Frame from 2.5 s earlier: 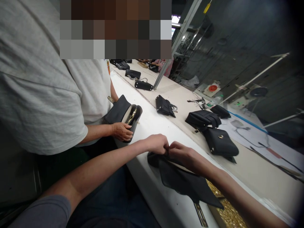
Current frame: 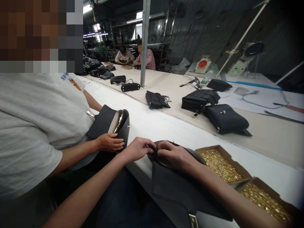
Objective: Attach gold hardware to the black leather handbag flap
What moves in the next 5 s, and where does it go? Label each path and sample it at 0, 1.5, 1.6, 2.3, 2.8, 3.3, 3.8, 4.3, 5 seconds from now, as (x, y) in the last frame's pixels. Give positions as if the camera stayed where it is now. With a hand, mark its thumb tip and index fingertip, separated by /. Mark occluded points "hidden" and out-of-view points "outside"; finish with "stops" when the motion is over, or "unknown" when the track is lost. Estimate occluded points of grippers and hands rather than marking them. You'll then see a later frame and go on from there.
black leather handbag with gold clasp: (185, 179) (178, 168) (178, 168) (170, 164) (170, 163) (169, 163) (166, 162) stops
left hand: (153, 152)/(157, 149) (154, 148)/(153, 146) (155, 148)/(153, 146) (151, 146)/(151, 143) (149, 147)/(150, 144) (150, 147)/(149, 144) (150, 147)/(148, 145) (147, 148)/(148, 145) (148, 150)/(149, 145)
right hand: (162, 155)/(159, 157) (157, 144)/(156, 147) (158, 145)/(156, 147) (152, 144)/(152, 146) (153, 144)/(152, 147) (151, 144)/(152, 147) (151, 146)/(151, 148) (151, 146)/(151, 149) (150, 145)/(148, 147)

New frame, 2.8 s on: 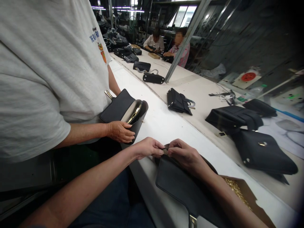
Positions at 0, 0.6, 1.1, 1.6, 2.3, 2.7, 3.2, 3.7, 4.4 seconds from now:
black leather handbag with gold clasp: (190, 186) (189, 184) (184, 182) (182, 180) (183, 183) (186, 185) (183, 191) (181, 186) (179, 181)
left hand: (167, 155)/(165, 150) (168, 155)/(163, 150) (167, 155)/(162, 150) (163, 155)/(162, 150) (162, 157)/(164, 151) (164, 155)/(166, 154) (164, 165)/(167, 154) (166, 156)/(168, 152) (167, 153)/(173, 149)
right hand: (171, 153)/(169, 156) (169, 152)/(169, 155) (169, 154)/(167, 156) (168, 154)/(166, 157) (168, 152)/(164, 154) (170, 154)/(166, 149) (174, 159)/(165, 158) (175, 159)/(171, 161) (176, 157)/(175, 159)

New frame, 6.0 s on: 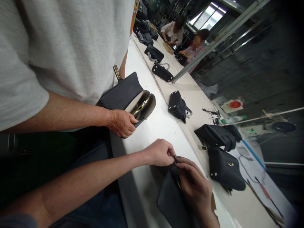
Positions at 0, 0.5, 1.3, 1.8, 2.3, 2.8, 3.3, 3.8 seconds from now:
black leather handbag with gold clasp: (176, 194) (174, 194) (174, 193) (177, 181) (176, 176) (175, 177) (173, 179) (173, 183)
left hand: (170, 161)/(174, 160) (172, 160)/(176, 157) (170, 158)/(173, 159) (173, 154)/(171, 152) (171, 148)/(178, 149) (169, 149)/(174, 151) (169, 149)/(173, 151) (170, 152)/(172, 152)
right hand: (181, 169)/(177, 168) (180, 168)/(177, 168) (179, 168)/(176, 167) (178, 161)/(178, 163) (177, 155)/(178, 157) (176, 156)/(177, 157) (178, 155)/(176, 155) (179, 159)/(175, 157)

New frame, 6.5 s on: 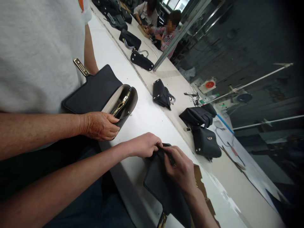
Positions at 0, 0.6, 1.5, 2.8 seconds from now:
black leather handbag with gold clasp: (169, 184) (171, 186) (167, 187) (176, 183)
right hand: (166, 154)/(164, 151) (166, 156)/(161, 152) (167, 158)/(167, 161) (172, 158)/(172, 158)

